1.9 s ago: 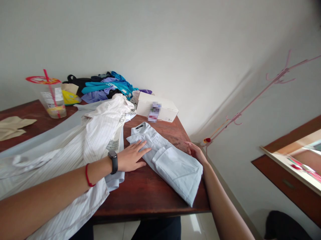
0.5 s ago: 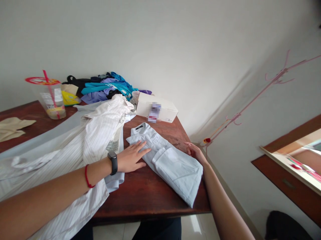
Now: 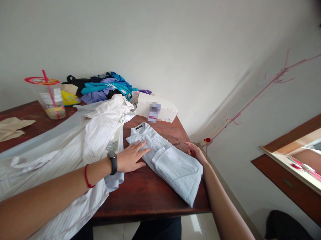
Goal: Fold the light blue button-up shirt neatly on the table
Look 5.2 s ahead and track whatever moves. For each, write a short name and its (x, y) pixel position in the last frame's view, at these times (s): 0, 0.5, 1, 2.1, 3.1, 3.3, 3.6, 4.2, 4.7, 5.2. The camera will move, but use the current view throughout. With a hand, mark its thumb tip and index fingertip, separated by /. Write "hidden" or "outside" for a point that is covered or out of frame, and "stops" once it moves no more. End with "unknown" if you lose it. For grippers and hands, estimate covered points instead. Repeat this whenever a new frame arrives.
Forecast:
light blue button-up shirt: hidden (169, 163) (169, 169) (170, 174) (170, 172) (170, 172) (169, 174) (174, 188) (171, 175) (171, 172)
right hand: (188, 145)/(184, 142) (186, 147)/(182, 146) (198, 172)/(190, 165) (197, 183)/(193, 176) (189, 214)/(178, 194) (190, 212)/(177, 195) (191, 211)/(176, 198) (214, 228)/(200, 209) (180, 162)/(177, 163) (162, 149)/(164, 151)

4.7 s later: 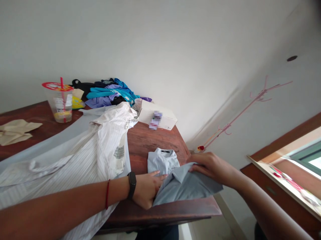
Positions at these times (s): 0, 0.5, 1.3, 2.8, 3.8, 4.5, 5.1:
light blue button-up shirt: (178, 180) (175, 178) (169, 180) (169, 183) (172, 181) (170, 182) (167, 182)
right hand: (188, 168)/(184, 169) (166, 156)/(167, 158) (162, 157)/(166, 161) (174, 161)/(179, 163) (181, 159)/(189, 163) (178, 153)/(180, 159) (174, 157)/(177, 159)

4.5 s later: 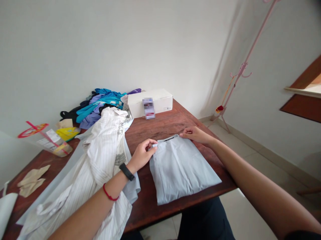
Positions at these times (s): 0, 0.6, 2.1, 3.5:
light blue button-up shirt: (181, 169) (180, 169) (180, 173) (173, 171)
left hand: (157, 148)/(158, 145) (153, 152)/(157, 151) (176, 194)/(174, 157) (155, 195)/(161, 148)
right hand: (179, 135)/(186, 138) (179, 139)/(184, 139) (170, 145)/(174, 148) (171, 210)/(163, 171)

